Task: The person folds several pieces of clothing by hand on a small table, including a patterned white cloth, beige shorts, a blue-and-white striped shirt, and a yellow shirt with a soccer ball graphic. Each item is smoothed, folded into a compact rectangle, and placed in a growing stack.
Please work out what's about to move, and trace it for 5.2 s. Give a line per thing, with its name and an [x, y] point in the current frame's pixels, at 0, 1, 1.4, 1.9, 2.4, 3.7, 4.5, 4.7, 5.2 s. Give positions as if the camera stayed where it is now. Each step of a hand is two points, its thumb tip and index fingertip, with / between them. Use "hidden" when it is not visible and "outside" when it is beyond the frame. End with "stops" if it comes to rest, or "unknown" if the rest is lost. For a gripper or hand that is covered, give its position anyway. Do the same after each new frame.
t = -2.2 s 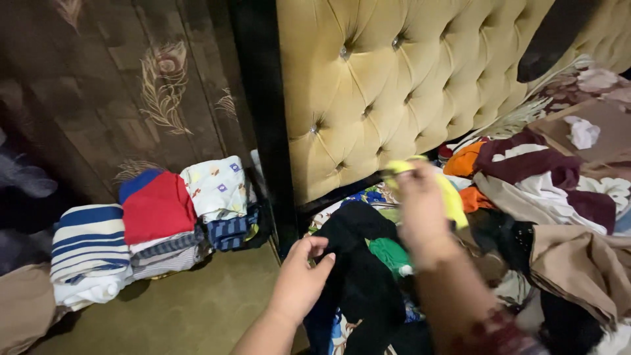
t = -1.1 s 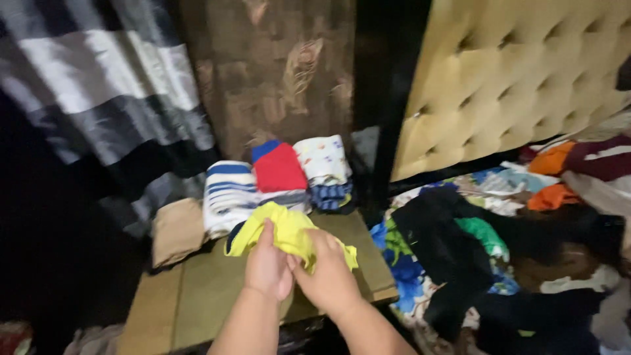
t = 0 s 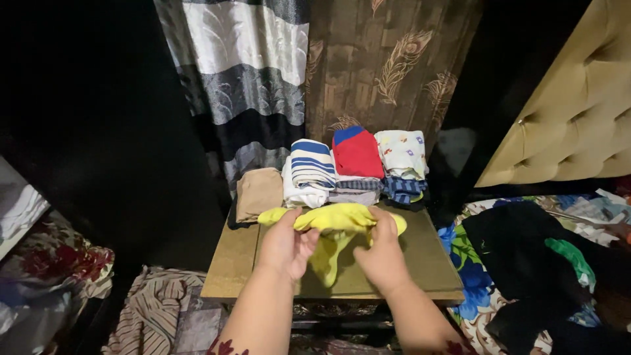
yellow soccer ball shirt: [332, 229] [332, 249] [342, 267] [343, 281] [347, 282] [340, 281] [356, 268] [358, 272] [361, 248]
left hand: [298, 208]/[308, 212] [266, 204]/[275, 207] [306, 219]/[299, 209] [329, 277]/[346, 239] [322, 255]/[317, 247] [314, 243]/[301, 233] [358, 224]/[360, 224] [369, 231]/[373, 234] [350, 212]/[355, 200]
right hand: [358, 245]/[370, 208] [378, 227]/[380, 221] [377, 235]/[376, 230] [379, 258]/[366, 263] [386, 248]/[378, 233] [380, 228]/[385, 221] [364, 223]/[365, 228] [370, 231]/[362, 223] [372, 246]/[371, 241]

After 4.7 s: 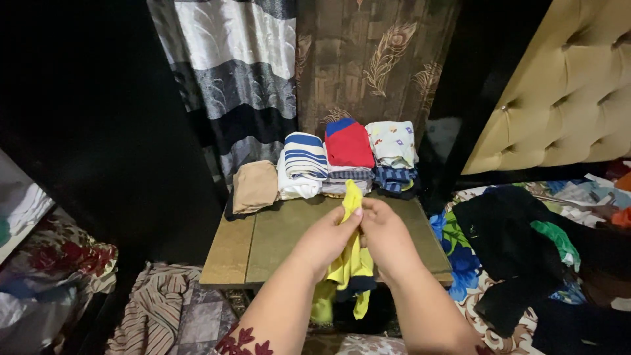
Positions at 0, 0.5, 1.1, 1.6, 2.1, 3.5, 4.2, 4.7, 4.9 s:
yellow soccer ball shirt: [349, 252] [353, 230] [385, 208] [332, 236] [330, 232] [330, 239] [320, 231] [311, 230] [328, 240]
left hand: [359, 212]/[364, 216] [342, 195]/[347, 183] [350, 194]/[356, 170] [272, 244]/[266, 227] [306, 245]/[310, 236] [299, 243]/[284, 224] [334, 236]/[337, 242] [334, 243]/[336, 235] [313, 234]/[322, 231]
right hand: [360, 212]/[353, 205] [364, 228]/[363, 224] [401, 245]/[412, 229] [373, 260]/[370, 254] [375, 249]/[366, 232] [353, 250]/[357, 258] [342, 242]/[340, 229] [344, 237]/[347, 232] [359, 226]/[354, 223]

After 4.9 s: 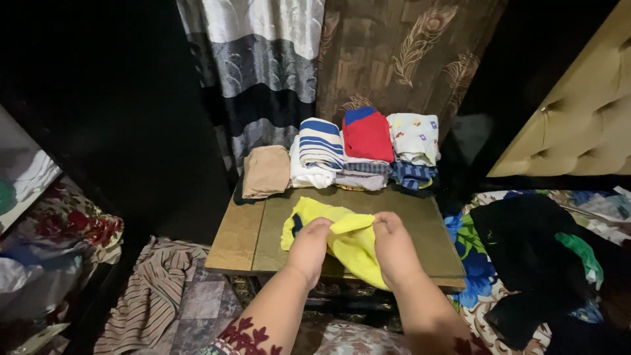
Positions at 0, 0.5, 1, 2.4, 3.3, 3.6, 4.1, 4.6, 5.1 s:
yellow soccer ball shirt: [340, 235] [348, 263] [341, 271] [352, 271] [352, 282] [354, 283] [349, 269] [339, 262] [356, 256]
left hand: [325, 228]/[335, 225] [347, 241]/[333, 216] [325, 226]/[329, 224] [338, 242]/[337, 239] [352, 248]/[351, 242] [349, 243]/[355, 239] [334, 214]/[354, 222] [334, 218]/[343, 220] [356, 254]/[356, 250]
right hand: [374, 222]/[368, 219] [368, 231]/[370, 222] [352, 252]/[355, 225] [369, 236]/[354, 222] [371, 235]/[371, 222] [363, 233]/[347, 224] [367, 226]/[369, 219] [354, 233]/[364, 226] [378, 205]/[372, 204]

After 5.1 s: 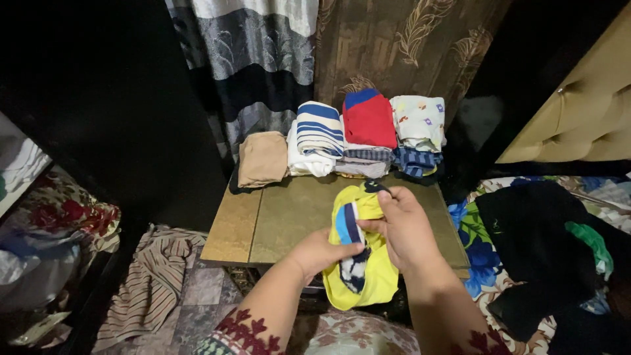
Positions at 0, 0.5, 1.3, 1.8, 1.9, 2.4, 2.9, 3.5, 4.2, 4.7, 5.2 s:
yellow soccer ball shirt: [359, 247] [339, 256] [325, 232] [329, 241] [328, 239] [338, 225] [332, 251] [339, 252] [328, 246] [331, 248] [340, 251]
left hand: [359, 244]/[359, 239] [324, 227]/[334, 228] [306, 214]/[311, 207] [332, 215]/[334, 205] [338, 220]/[340, 209] [350, 241]/[351, 221] [330, 241]/[331, 244] [338, 235]/[350, 245] [321, 225]/[333, 225] [326, 217]/[340, 226] [355, 228]/[359, 243]
right hand: [383, 193]/[377, 192] [348, 239]/[351, 235] [365, 264]/[359, 245] [349, 230]/[342, 234] [343, 243]/[336, 242] [346, 259]/[363, 213] [356, 246]/[382, 207] [371, 235]/[373, 227] [361, 235]/[373, 229] [357, 229]/[347, 242] [359, 241]/[353, 234]

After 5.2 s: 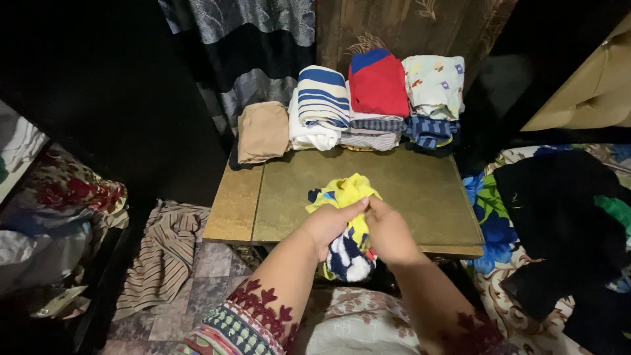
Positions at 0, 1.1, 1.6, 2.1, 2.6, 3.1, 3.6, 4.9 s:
yellow soccer ball shirt: [347, 223] [343, 214] [346, 223] [339, 234] [348, 215] [391, 154] [355, 193] [328, 191]
left hand: [363, 199]/[368, 215] [323, 218]/[326, 214] [306, 182]/[295, 190] [310, 207]/[314, 193] [305, 193]/[307, 180] [290, 143]/[305, 132] [266, 217]/[274, 207] [250, 203]/[259, 204]
right hand: [367, 212]/[362, 206] [379, 216]/[380, 208] [393, 206]/[400, 200] [379, 205]/[396, 194] [426, 180]/[420, 173] [463, 172]/[462, 165] [436, 223]/[434, 214] [344, 198]/[345, 196]

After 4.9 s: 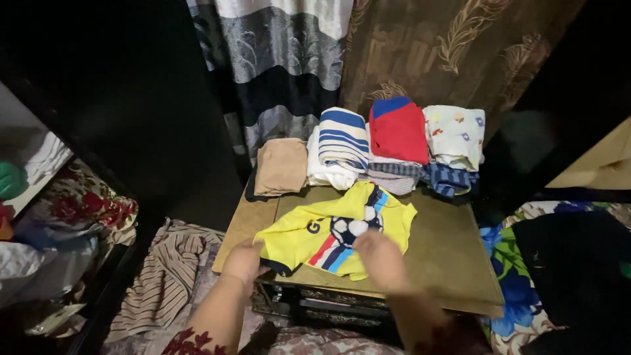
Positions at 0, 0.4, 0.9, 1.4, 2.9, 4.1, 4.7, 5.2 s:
yellow soccer ball shirt: [340, 232] [345, 232] [349, 247] [345, 253] [348, 262] [358, 229] [350, 234] [353, 233]
left hand: [261, 239]/[269, 240] [263, 256]/[277, 243] [270, 264]/[273, 251] [302, 255]/[302, 241] [294, 208]/[301, 203] [304, 166]/[309, 164] [291, 207]/[294, 216] [324, 230]/[319, 227]
right hand: [357, 243]/[358, 241] [369, 268]/[362, 257] [421, 280]/[412, 276] [396, 274]/[398, 254] [409, 237]/[406, 225] [445, 188]/[448, 180] [402, 242]/[412, 242] [415, 265]/[417, 252]

